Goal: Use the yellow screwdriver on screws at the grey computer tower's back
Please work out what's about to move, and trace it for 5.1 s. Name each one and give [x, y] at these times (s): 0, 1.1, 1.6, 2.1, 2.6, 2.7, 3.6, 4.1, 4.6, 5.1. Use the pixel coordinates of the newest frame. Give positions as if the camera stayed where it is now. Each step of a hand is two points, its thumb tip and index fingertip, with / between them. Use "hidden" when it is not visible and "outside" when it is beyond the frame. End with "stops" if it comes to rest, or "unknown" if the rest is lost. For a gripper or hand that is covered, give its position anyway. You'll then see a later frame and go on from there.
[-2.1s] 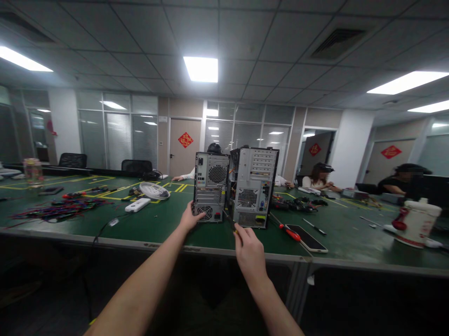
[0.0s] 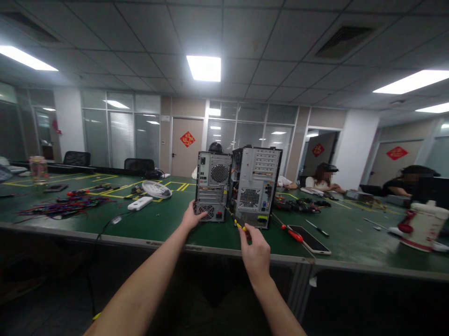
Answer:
right hand: [243, 228]/[242, 224] [241, 230]/[236, 223] [239, 231]/[236, 225] [238, 231]/[238, 232] [240, 232]/[235, 224] stops

